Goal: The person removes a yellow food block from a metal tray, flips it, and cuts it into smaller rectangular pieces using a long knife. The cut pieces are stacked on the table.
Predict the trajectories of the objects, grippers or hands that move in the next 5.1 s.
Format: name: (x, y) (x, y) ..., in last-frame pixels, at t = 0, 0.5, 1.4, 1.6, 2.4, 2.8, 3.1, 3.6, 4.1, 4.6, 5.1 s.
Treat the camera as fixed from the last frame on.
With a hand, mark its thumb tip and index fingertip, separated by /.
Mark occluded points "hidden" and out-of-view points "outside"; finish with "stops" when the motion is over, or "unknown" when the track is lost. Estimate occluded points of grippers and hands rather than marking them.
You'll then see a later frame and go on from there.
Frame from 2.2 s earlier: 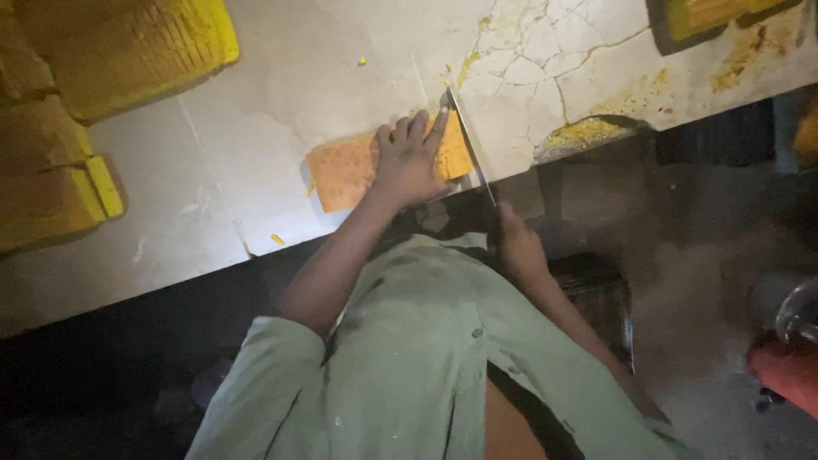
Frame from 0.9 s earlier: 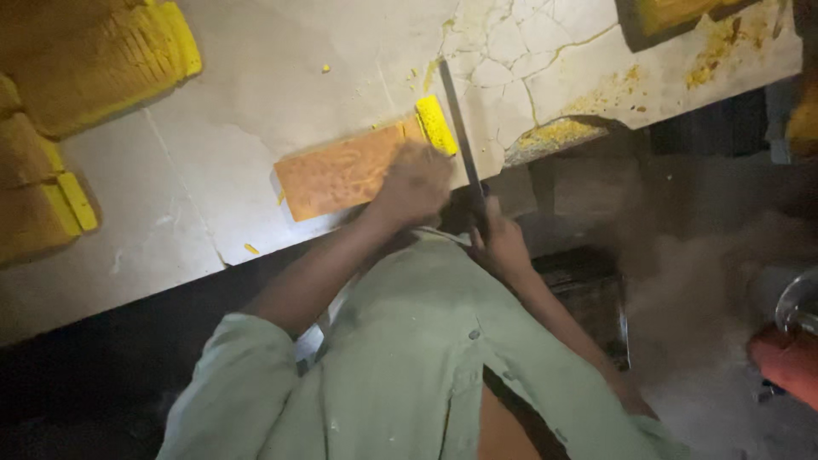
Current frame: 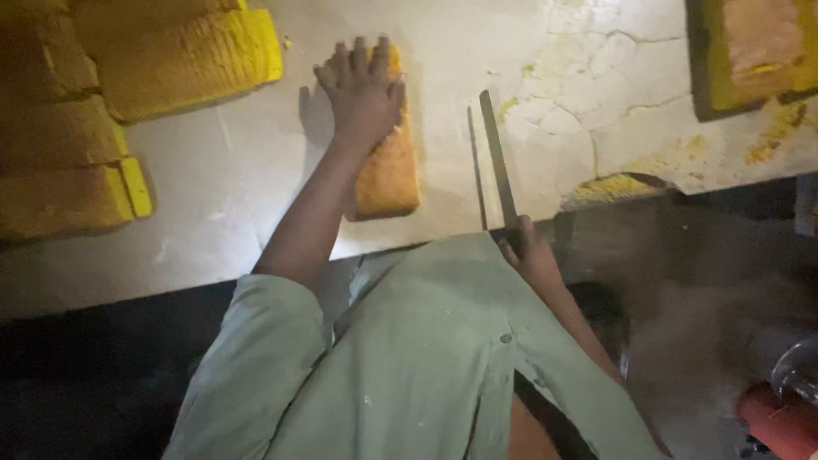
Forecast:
long knife: (500, 172) (401, 44) (403, 80) (405, 79) (409, 97) (417, 137) (412, 124) (410, 132) (425, 187) (408, 213) (456, 104)
yellow cake block with brown crust: (381, 130) (382, 137) (376, 134) (377, 132) (379, 133) (379, 132) (381, 128) (377, 134) (380, 132) (298, 91) (325, 24)
left hand: (403, 76)/(382, 30) (394, 71)/(391, 33) (401, 90)/(389, 49) (399, 89)/(387, 48) (405, 131)/(395, 83) (405, 171)/(398, 127) (399, 163)/(397, 122) (400, 160)/(396, 117) (405, 168)/(400, 123) (319, 124)/(319, 89) (254, 67)/(236, 34)
right hand: (500, 239)/(511, 224) (389, 128)/(418, 101) (410, 155)/(424, 131) (414, 159)/(428, 132) (420, 183)/(433, 159) (421, 213)/(435, 188) (417, 194)/(429, 170) (418, 198)/(427, 169) (429, 253)/(442, 227) (445, 265)/(453, 257) (516, 118)/(513, 106)

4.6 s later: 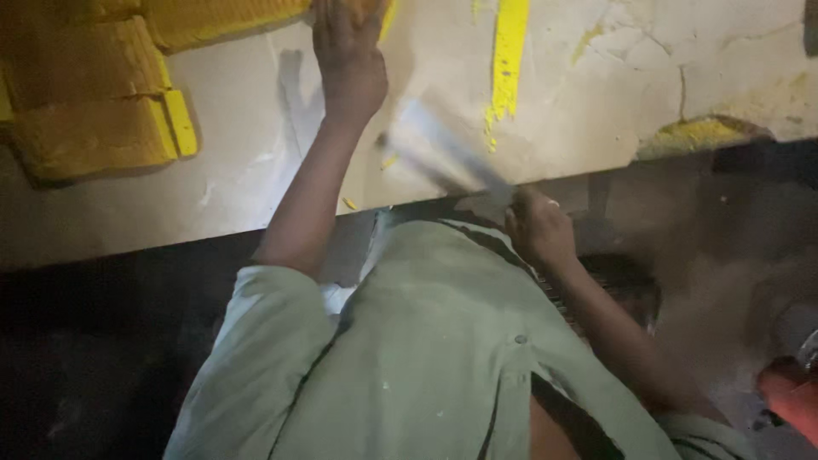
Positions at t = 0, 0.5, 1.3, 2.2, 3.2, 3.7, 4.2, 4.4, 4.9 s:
long knife: (467, 156) (525, 35) (650, 55) (588, 141) (576, 115) (584, 133) (586, 163) (571, 140) (573, 87)
yellow cake block with brown crust: (355, 13) outside (504, 46) (516, 129) stops
left hand: (376, 52)/(382, 9) outside (530, 53)/outside (557, 161)/(567, 81) (579, 124)/(576, 79) (572, 126)/(570, 83) (573, 126)/(570, 82) (572, 125)/(566, 84) (567, 119)/(561, 71)
right hand: (504, 213)/(514, 204) (596, 48)/(592, 35) (647, 134)/(666, 119) (591, 222)/(602, 198) (582, 207)/(591, 167) (583, 234)/(603, 205) (593, 251)/(609, 214) (587, 234)/(596, 195) (565, 206)/(593, 155)

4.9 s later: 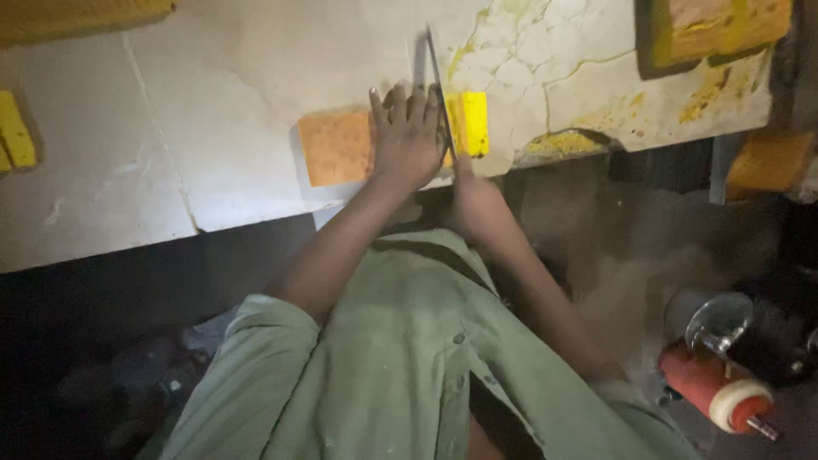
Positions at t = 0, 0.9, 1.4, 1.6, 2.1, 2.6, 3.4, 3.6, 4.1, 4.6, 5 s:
long knife: (444, 102) (453, 164) (431, 80) (442, 147) (428, 84) (431, 136) (424, 112) (407, 76) (418, 123) (433, 176) (404, 86)
left hand: (441, 133)/(430, 87) (435, 135)/(424, 89) (431, 129)/(418, 81) (429, 132)/(417, 86) (425, 125)/(411, 80) (425, 135)/(409, 90) (416, 130)/(401, 84) (409, 127)/(395, 82) (411, 132)/(392, 84) (404, 133)/(389, 89) (400, 129)/(383, 84)
right hand: (446, 214)/(469, 166) (460, 266)/(479, 217) (439, 181)/(456, 134) (458, 238)/(470, 191) (435, 186)/(450, 146) (444, 225)/(455, 185) (433, 208)/(450, 165) (414, 181)/(432, 137) (428, 217)/(443, 170) (442, 275)/(456, 226) (420, 185)/(432, 138)

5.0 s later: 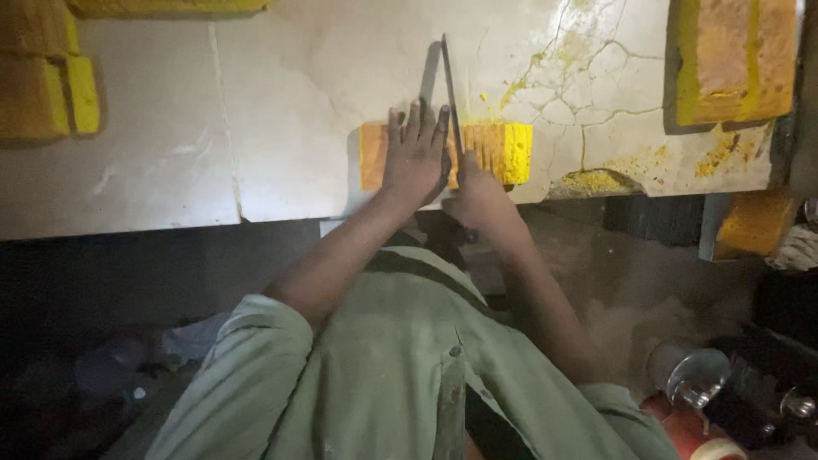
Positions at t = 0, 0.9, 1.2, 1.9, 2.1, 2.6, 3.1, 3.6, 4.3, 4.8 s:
long knife: (454, 112) (448, 157) (446, 157) (442, 160) (436, 114) (435, 157) (444, 199) (413, 102) (414, 103) (420, 161)
left hand: (448, 150)/(441, 107) (439, 156)/(432, 111) (441, 156)/(431, 112) (435, 156)/(426, 112) (430, 149)/(422, 106) (430, 158)/(420, 113) (425, 155)/(417, 111) (415, 145)/(404, 100) (410, 151)/(401, 106) (413, 158)/(402, 110)
right hand: (455, 206)/(471, 164) (445, 255)/(464, 209) (440, 254)/(460, 219) (449, 255)/(462, 212) (430, 210)/(447, 171) (443, 240)/(459, 217) (439, 289)/(455, 242) (409, 199)/(425, 157) (418, 204)/(433, 168) (428, 252)/(440, 211)

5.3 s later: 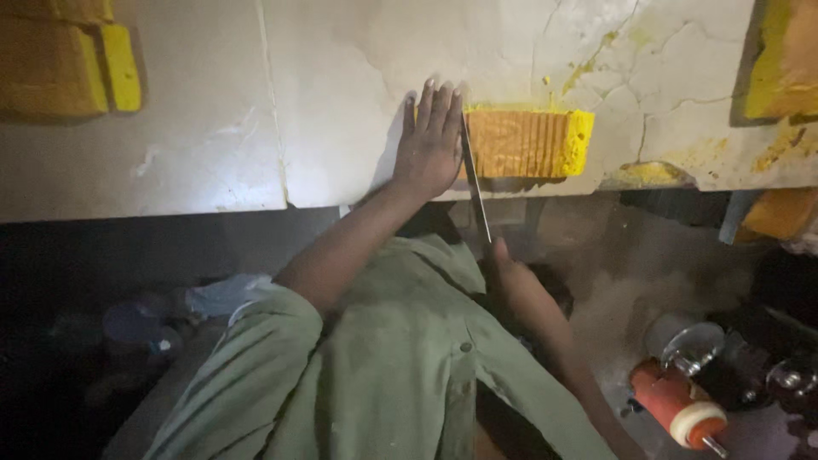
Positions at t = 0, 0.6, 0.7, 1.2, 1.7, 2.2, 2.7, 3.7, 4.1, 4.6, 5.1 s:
long knife: (474, 185) (458, 140) (467, 186) (449, 79) (449, 115) (455, 182) (437, 97) (430, 96) (429, 173) (472, 124) (621, 109)
thin yellow cake end slice: hidden hidden hidden hidden hidden hidden hidden hidden hidden (409, 126) (371, 109)
left hand: (457, 140)/(453, 93) (449, 139)/(446, 89) (450, 140)/(448, 91) (439, 135)/(439, 84) (440, 139)/(436, 86) (438, 137)/(434, 89) (429, 137)/(427, 88) (421, 134)/(419, 87) (416, 140)/(418, 95) (411, 132)/(394, 97) (380, 100)/(365, 89)
right hand: (478, 260)/(482, 244) (454, 243)/(471, 198) (457, 276)/(473, 239) (448, 196)/(465, 163) (445, 219)/(464, 180) (454, 269)/(464, 253) (431, 216)/(450, 174) (416, 202)/(445, 158) (415, 282)/(443, 236) (453, 223)/(475, 195) (574, 188)/(587, 174)

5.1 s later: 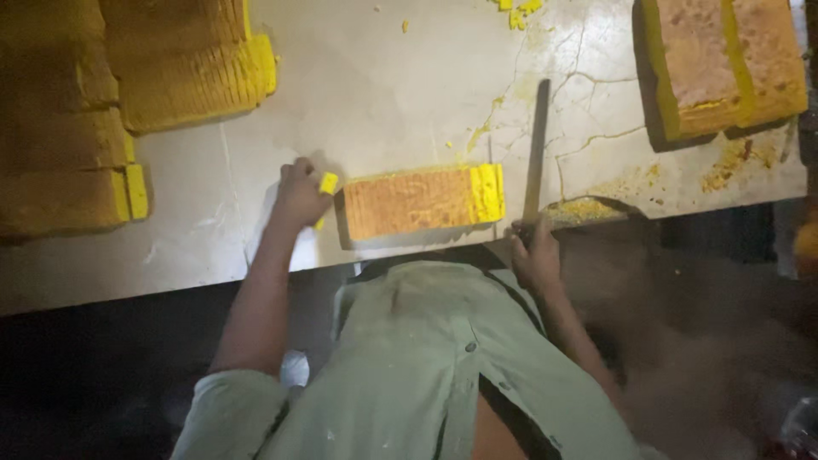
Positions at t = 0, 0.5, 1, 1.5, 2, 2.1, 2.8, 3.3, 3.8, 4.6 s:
long knife: (537, 160) (507, 116) (435, 105) (302, 53) (392, 177) (399, 223) (573, 194) (674, 195) (748, 98) (552, 179)
yellow cake block with brown crust: (423, 201) (426, 203) (369, 185) (233, 156) (227, 149) stops
yellow cake block with brown crust: (694, 64) (694, 64) (694, 64) (694, 64) (694, 64) (694, 64) (694, 64) (694, 64) (690, 72) (463, 183)
left hand: (331, 186)/(320, 180) (385, 213)/(358, 168) (325, 224)/(305, 182) (196, 197)/(157, 158) (276, 224)/(242, 193) (299, 232)/(265, 205) (546, 226)/(541, 187) (611, 100)/(630, 67) (711, 16)/outside (505, 222)/(489, 172)
right hand: (514, 236)/(524, 222) (498, 199)/(509, 184) (434, 184)/(444, 170) (322, 151)/(324, 133) (433, 238)/(439, 209) (454, 261)/(451, 230) (580, 258)/(598, 251) (668, 235)/(680, 242) (694, 174)/(706, 165) (561, 239)/(564, 236)

